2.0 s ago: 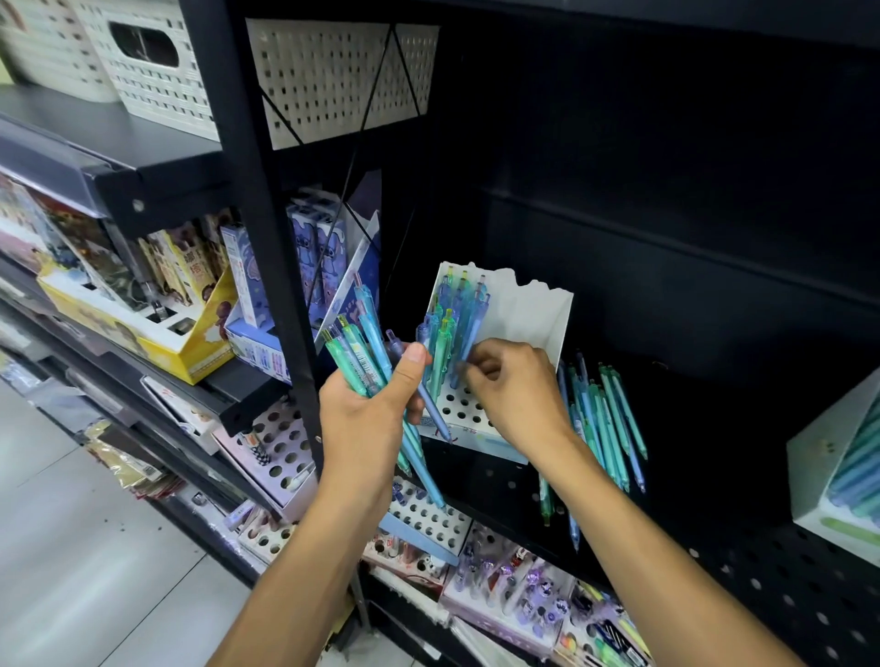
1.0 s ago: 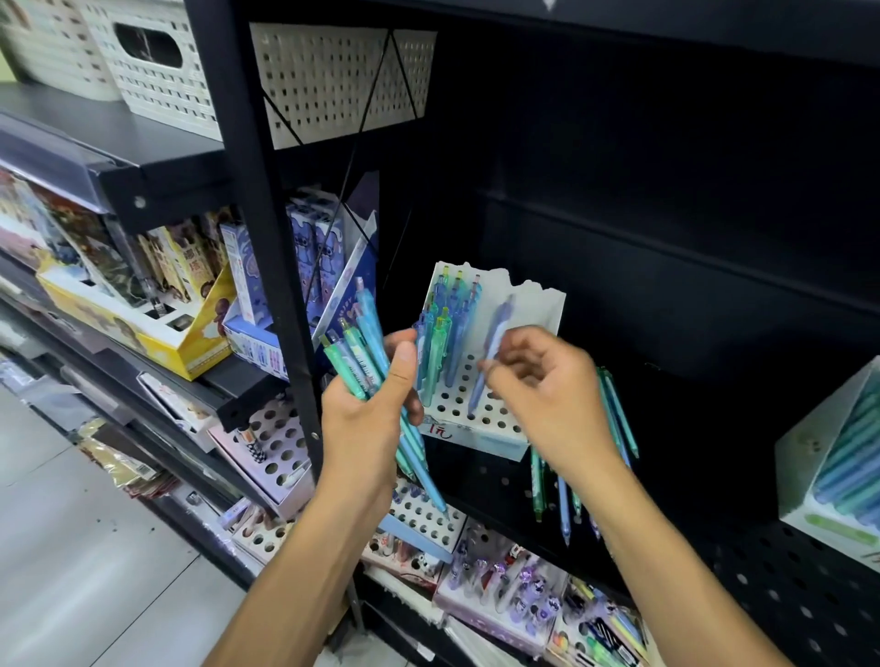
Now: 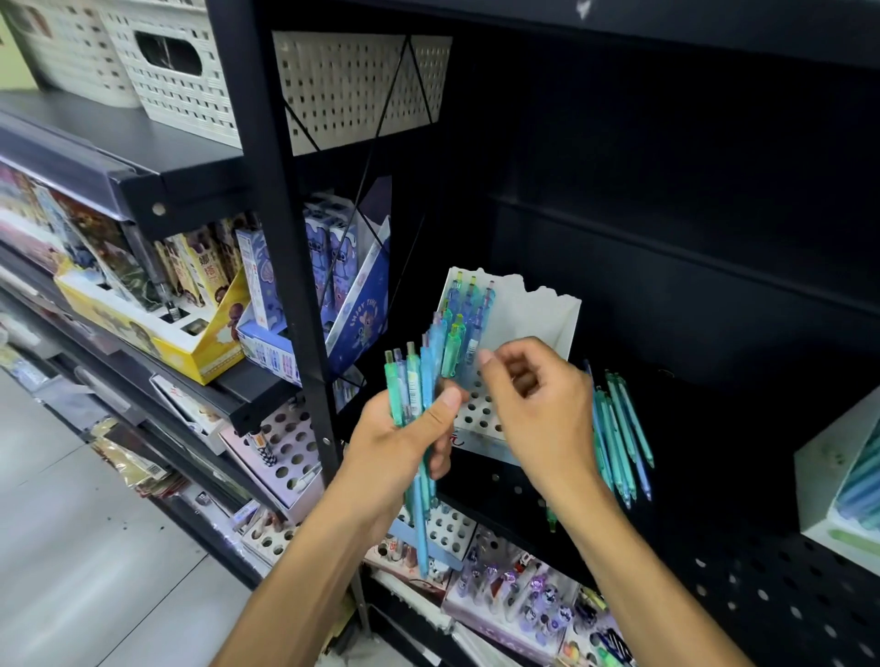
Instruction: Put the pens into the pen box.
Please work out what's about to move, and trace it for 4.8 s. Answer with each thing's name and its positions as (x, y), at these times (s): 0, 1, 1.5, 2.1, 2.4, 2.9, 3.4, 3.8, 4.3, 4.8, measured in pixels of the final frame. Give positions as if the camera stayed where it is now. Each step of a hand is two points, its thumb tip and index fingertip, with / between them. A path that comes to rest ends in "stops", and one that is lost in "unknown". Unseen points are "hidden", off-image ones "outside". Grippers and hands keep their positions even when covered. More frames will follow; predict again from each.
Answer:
bunch of blue and green pens: (417, 433) (373, 434) (400, 442) (411, 458) (369, 439) (382, 435) (404, 415) (380, 411) (399, 414) (454, 419)
light blue pen: hidden (482, 375) (463, 376) stops
light blue pen: hidden hidden (417, 457) (555, 357) (522, 318) (491, 327) (496, 329) hidden hidden hidden
light blue pen: hidden hidden hidden hidden hidden hidden (424, 433) (525, 310) (496, 325) hidden
left hand: (460, 393)/(463, 407) (392, 375)/(411, 378) (426, 389)/(446, 398) (448, 418)/(474, 408) (389, 375)/(406, 387) (379, 355)/(398, 401) (381, 342)/(401, 391) (377, 348)/(399, 390) (406, 356)/(430, 381) (455, 364)/(497, 356)
right hand: (472, 356)/(473, 364) (510, 348)/(495, 336) (465, 357)/(466, 364) (575, 311)/(549, 317) (537, 295)/(523, 293) (507, 299)/(516, 320) (473, 472)/(465, 456) (514, 324)/(516, 317) (500, 352)/(497, 351) (469, 410)/(468, 404)

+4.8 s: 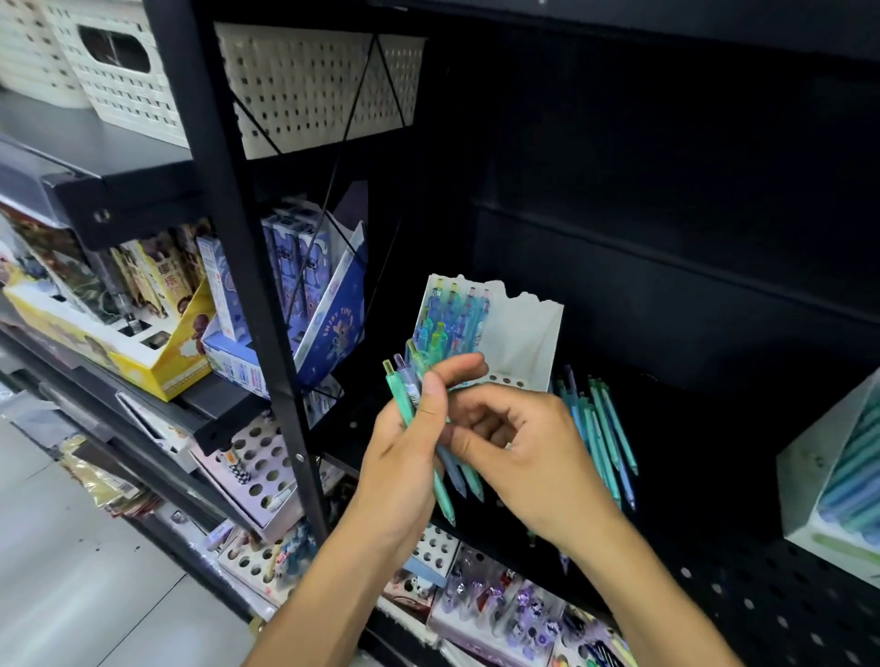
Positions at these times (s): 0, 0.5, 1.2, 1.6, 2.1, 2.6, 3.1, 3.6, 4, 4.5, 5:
bunch of blue and green pens: (429, 433) (363, 423) hidden hidden hidden hidden hidden hidden hidden hidden hidden
green pen: (448, 433) (474, 346) (473, 346) (473, 346) hidden hidden hidden hidden hidden hidden hidden
purple-blue pen: hidden (371, 422) (440, 395) (494, 347) (481, 351) (473, 361) (473, 361) hidden hidden hidden hidden
green pen: hidden hidden (411, 416) (404, 386) (403, 386) (406, 387) (519, 360) (470, 377) (485, 374) hidden hidden
small bunch of green and blue pens: hidden hidden hidden hidden hidden hidden hidden hidden (610, 432) (632, 416) (661, 409)
left hand: (429, 375)/(474, 366) (370, 358)/(404, 374) (438, 368)/(463, 334) (425, 360)/(424, 309) (430, 365)/(424, 310) (433, 358)/(400, 287) (466, 430)/(389, 333) (467, 438)/(411, 353) (555, 453)/(561, 423) (628, 466)/(639, 449) (650, 438)/(648, 404)
right hand: (445, 424)/(444, 417) (469, 356)/(471, 360) (458, 424)/(462, 416) (481, 357)/(487, 362) (470, 368)/(476, 371) (435, 443)/(427, 430) (504, 369)/(513, 369) (481, 388)/(486, 380) (601, 413)/(622, 415) (655, 453)/(659, 425) (662, 420)/(673, 423)

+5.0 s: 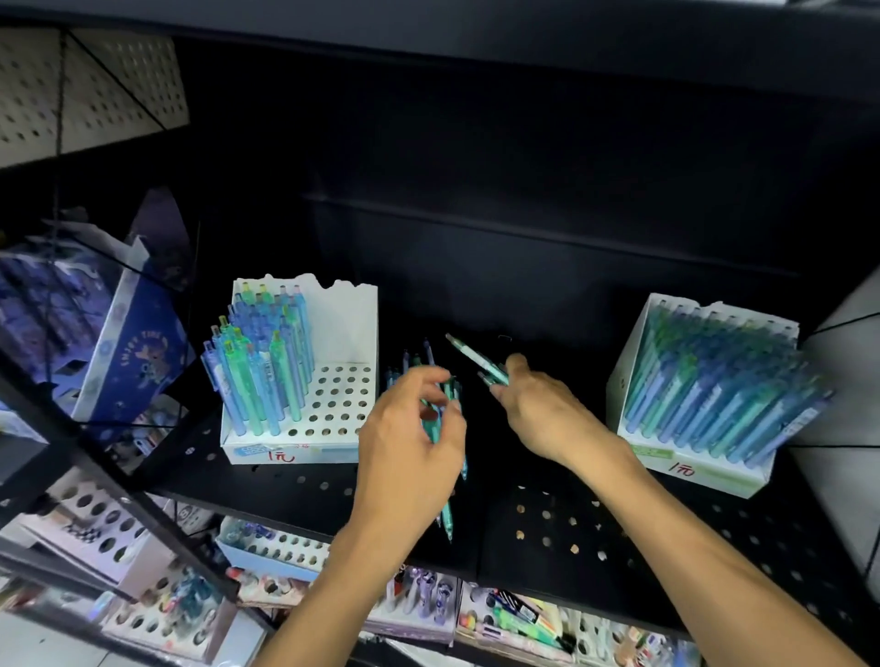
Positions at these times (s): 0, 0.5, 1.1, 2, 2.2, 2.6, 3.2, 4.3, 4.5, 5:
small bunch of green and blue pens: (488, 367) (477, 376) (438, 373) (190, 428) (175, 435) (189, 429) (194, 413) (234, 405) (237, 407) (276, 411)
green pen: hidden hidden hidden (278, 366) (254, 382) (211, 391) (166, 384) stops
purple-blue pen: hidden hidden hidden (206, 430) (192, 436) (209, 430) (347, 312) (299, 317) (314, 317) hidden
left hand: (456, 398)/(451, 367) (477, 418)/(504, 383) (453, 402)/(447, 354) (180, 400)/(199, 373) (165, 406)/(184, 377) (192, 397)/(209, 368) (203, 387)/(223, 370) (242, 383)/(263, 367) (245, 382)/(266, 366) (299, 376)/(327, 402)
right hand: (488, 377)/(502, 377) (457, 359)/(448, 374) (431, 346)/(405, 349) (284, 382)/(298, 390) (269, 412)/(307, 417) (268, 410)/(295, 413) (327, 318)/(336, 299) (289, 284)/(302, 288) (307, 291)/(325, 306) (275, 363)/(272, 374)

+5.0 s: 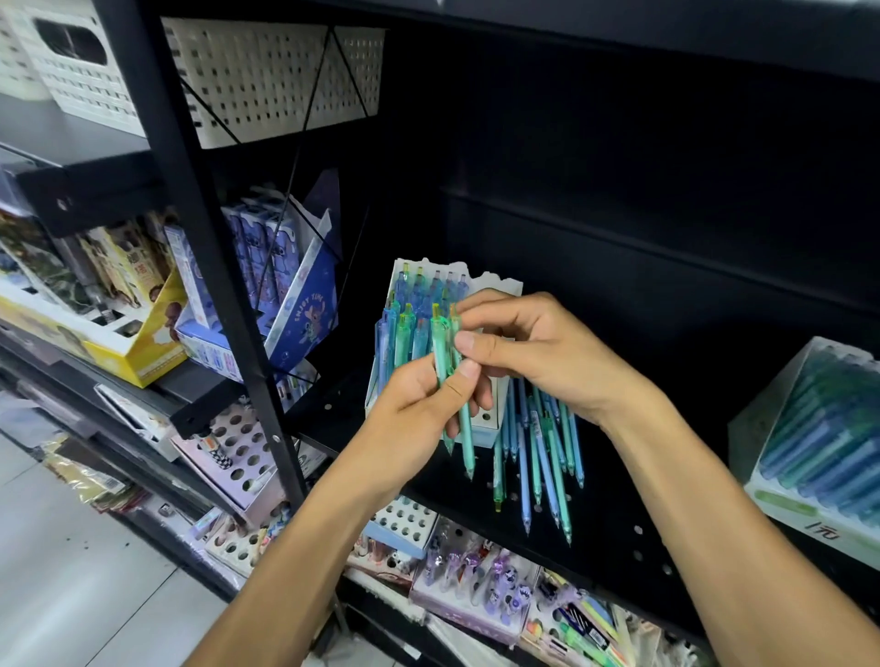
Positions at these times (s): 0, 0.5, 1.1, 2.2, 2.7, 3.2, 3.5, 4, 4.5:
mint green pen: hidden (456, 364) (450, 415) outside outside outside outside outside outside
left hand: (479, 357)/(501, 386) (468, 383)/(493, 385) (471, 408)/(496, 410) outside outside outside outside outside outside
right hand: (457, 341)/(450, 351) (469, 337)/(461, 332) (583, 433)/(579, 427) outside outside outside outside outside outside

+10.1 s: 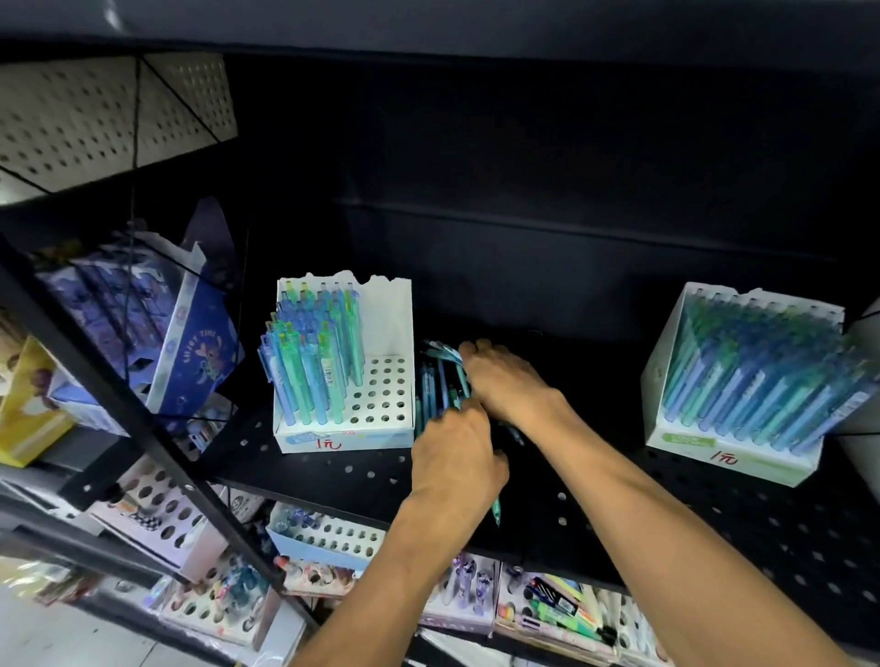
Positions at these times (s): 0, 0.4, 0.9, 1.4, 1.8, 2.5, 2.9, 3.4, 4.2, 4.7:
pile of blue and green pens: (448, 406) (454, 404) (453, 400) (467, 420) (465, 416) (490, 404) (476, 378) (457, 412) (352, 441) (366, 437)
handful of blue and teal pens: (454, 358) (464, 318) (473, 326) (506, 368) (507, 384) (575, 395) hidden hidden hidden hidden
few blue pens: hidden hidden hidden (437, 394) (437, 394) (437, 394) (437, 394) (439, 412) (441, 434) (461, 397)
left hand: (493, 445)/(472, 414) (486, 444)/(469, 420) (477, 442)/(464, 420) (469, 446)/(467, 440) (455, 430)/(476, 423) (498, 404)/(501, 412) (503, 363)/(543, 372) (446, 354)/(460, 369) (358, 371)/(345, 401) (391, 376)/(367, 406)
right hand: (468, 386)/(468, 355) (489, 343)/(482, 324) (498, 349)/(494, 332) (508, 380)/(518, 384) (514, 385)/(520, 376) (552, 379)/(548, 387) (508, 406)/(496, 376) (507, 349)/(504, 356) (428, 428)/(460, 409) (504, 433)/(507, 403)

